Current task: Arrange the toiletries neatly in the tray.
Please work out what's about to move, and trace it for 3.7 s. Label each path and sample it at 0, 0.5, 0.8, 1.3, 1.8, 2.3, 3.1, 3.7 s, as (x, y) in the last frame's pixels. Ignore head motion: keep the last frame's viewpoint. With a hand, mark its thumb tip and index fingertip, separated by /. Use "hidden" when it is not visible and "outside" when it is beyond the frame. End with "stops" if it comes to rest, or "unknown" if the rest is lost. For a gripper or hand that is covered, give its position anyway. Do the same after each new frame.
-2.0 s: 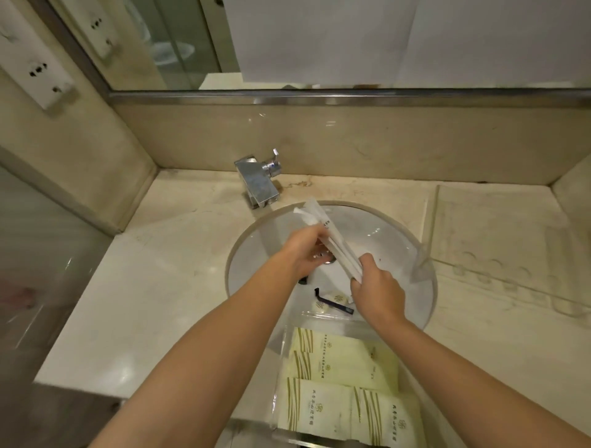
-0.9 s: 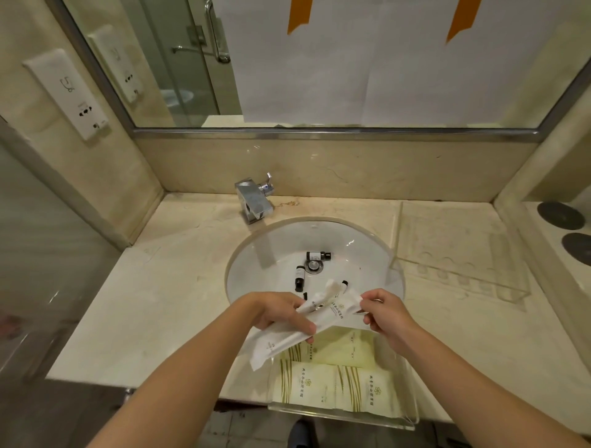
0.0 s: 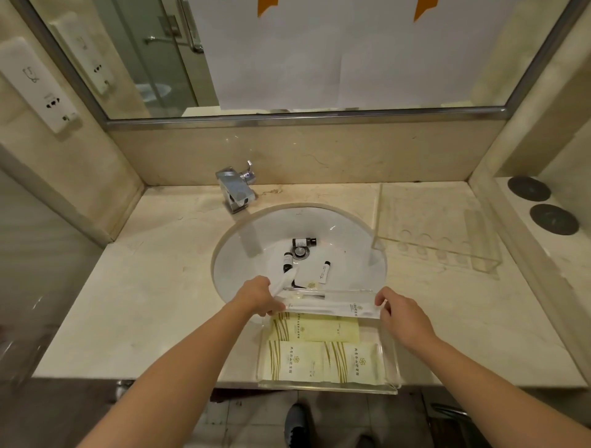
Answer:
long white sachet: (280, 285) (292, 283) (315, 298) (318, 314) (327, 323) (319, 326) stops
left hand: (282, 308)/(272, 297) (287, 295)/(285, 293) (311, 312)/(308, 319) (297, 321)/(293, 316) (288, 311)/(286, 310) (277, 314)/(273, 310) (267, 270)/(263, 268) (273, 261)/(273, 261)
right hand: (388, 309)/(379, 307) (377, 309)/(372, 304) (337, 300)/(330, 277) (371, 315)/(381, 318) (376, 330)/(389, 328) (357, 319)/(364, 316) (343, 274)/(347, 279) (321, 267)/(319, 269)

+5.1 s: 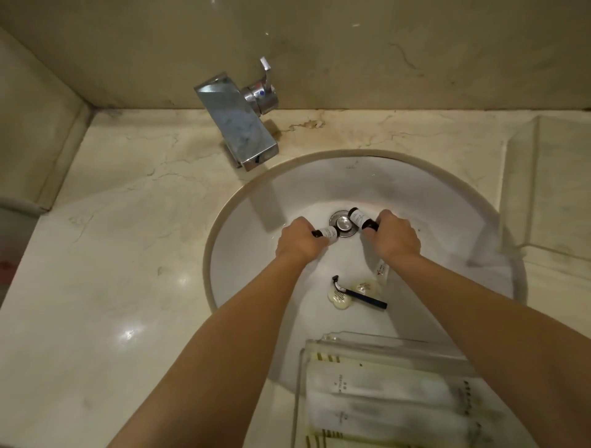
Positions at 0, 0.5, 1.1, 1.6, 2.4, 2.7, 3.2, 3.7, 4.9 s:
small dark bottle with white label: (326, 234) (327, 217) (346, 295) (354, 389) (345, 438) (342, 443) (341, 441) (340, 440) (343, 444)
small dark bottle with white label: (361, 219) (361, 239) (423, 292) (443, 404) outside (408, 444) (405, 443) (403, 445) outside
left hand: (328, 238)/(314, 235) (336, 229)/(331, 218) (348, 313)/(363, 279) (361, 424)/(370, 382) outside/(356, 409) outside/(344, 409) outside/(341, 407) outside/(341, 413) outside/(345, 414)
right hand: (370, 227)/(380, 227) (379, 222)/(376, 226) (432, 281)/(428, 264) (431, 426)/(443, 388) outside/(407, 420) outside/(417, 436) outside/(409, 441) outside outside

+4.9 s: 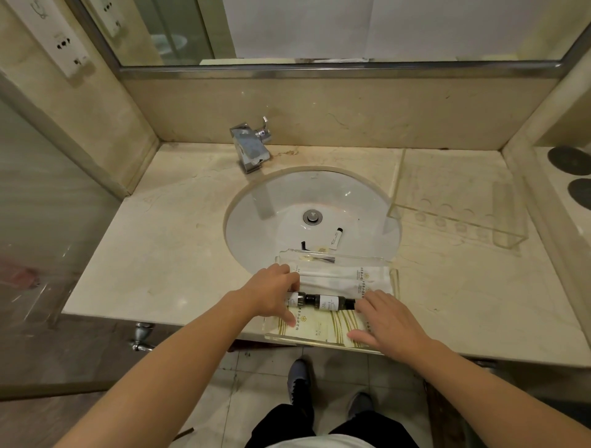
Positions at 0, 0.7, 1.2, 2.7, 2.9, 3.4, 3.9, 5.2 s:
left hand: (298, 323)/(298, 288) (297, 299)/(297, 284) (297, 296)/(297, 283) (293, 305)/(292, 288) (294, 316)/(293, 287) (287, 320)/(290, 285) (293, 320)/(289, 285) (292, 307)/(290, 282)
right hand: (348, 332)/(358, 312) (346, 315)/(360, 305) (344, 312)/(353, 309) (337, 315)/(348, 302) (340, 308)/(352, 297) (341, 319)/(357, 312) (360, 305)/(366, 307) (336, 311)/(350, 301)

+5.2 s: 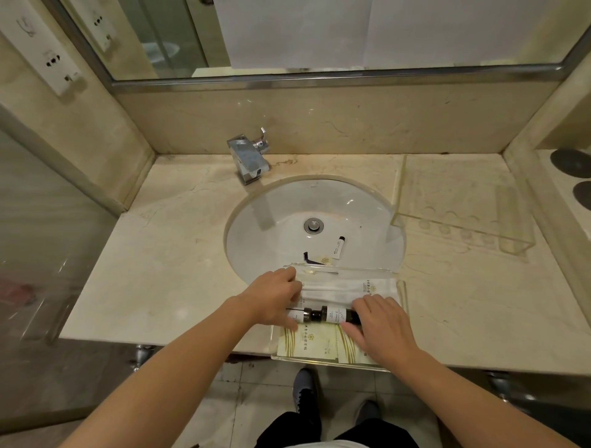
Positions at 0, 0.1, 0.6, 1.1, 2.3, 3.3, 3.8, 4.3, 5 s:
small round wrapped soap: hidden hidden hidden (309, 265) (310, 264) (307, 223) (322, 246) (310, 302) (302, 341)
small round wrapped soap: (326, 260) (326, 260) (326, 260) (326, 260) (326, 261) (329, 229) (339, 252) (343, 288) (327, 339)
left hand: (299, 325)/(295, 298) (305, 325)/(296, 294) (294, 251)/(284, 249) (293, 254)/(286, 256) (318, 267)/(304, 263) (311, 230)/(310, 223) (321, 249)/(325, 239) (308, 309)/(314, 290) (298, 349)/(303, 327)
right hand: (344, 327)/(358, 316) (343, 324)/(356, 314) (352, 260)/(356, 266) (341, 248)/(340, 251) (322, 261)/(326, 256) (334, 227)/(325, 220) (336, 246)/(326, 242) (337, 289)/(334, 281) (328, 336)/(328, 332)

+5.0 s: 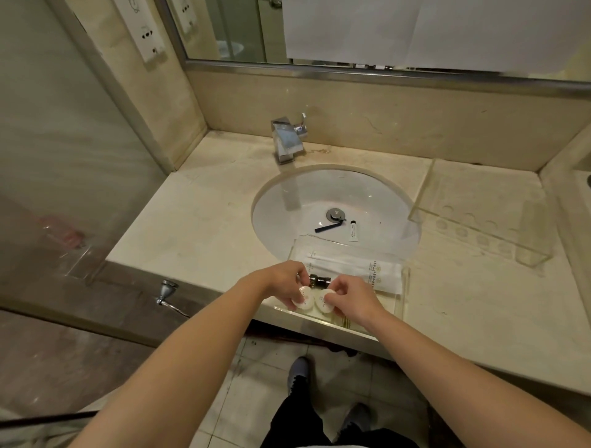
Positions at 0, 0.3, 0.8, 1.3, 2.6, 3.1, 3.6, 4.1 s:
left hand: (298, 304)/(306, 287) (296, 295)/(304, 286) (295, 298)/(296, 286) (297, 299)/(296, 288) (298, 289)/(291, 279) (297, 290)/(288, 277) (298, 277)/(297, 262) (301, 273)/(296, 267)
right hand: (328, 298)/(328, 294) (325, 298)/(322, 296) (322, 297)/(322, 294) (322, 310)/(327, 294) (358, 308)/(366, 297) (345, 315)/(353, 297) (340, 293)/(352, 271) (337, 290)/(349, 280)

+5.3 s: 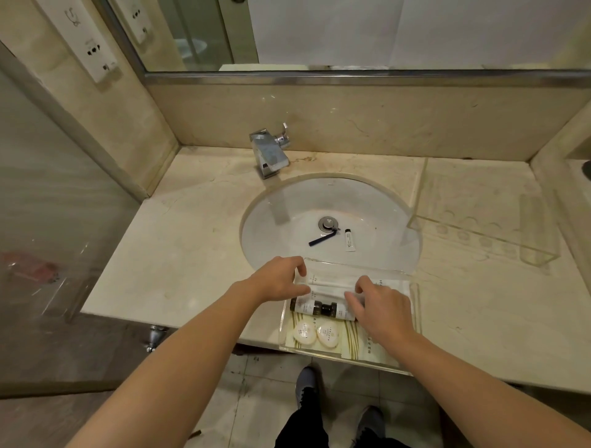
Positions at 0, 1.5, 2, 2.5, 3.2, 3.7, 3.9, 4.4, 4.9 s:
black disposable razor: (323, 238) (327, 236) (324, 235) (327, 216) (338, 248) (342, 283) (343, 289) (348, 296) (345, 296)
small white tube with black cap: (349, 240) (349, 236) (349, 231) (349, 224) (356, 266) (371, 311) (380, 319) (378, 331) (369, 331)
left hand: (309, 286)/(304, 273) (311, 246)/(318, 246) (311, 243)/(317, 240) (317, 230)/(324, 227) (323, 260)/(330, 258) (324, 295)/(330, 293) (326, 302)/(329, 298) (332, 307)/(335, 303) (327, 306)/(331, 303)
right hand: (345, 289)/(357, 290) (352, 246)/(352, 244) (355, 254)/(349, 252) (344, 224)/(347, 214) (355, 270)/(361, 264) (370, 318)/(366, 308) (375, 331)/(379, 321) (377, 333)/(376, 326) (367, 316)/(377, 333)

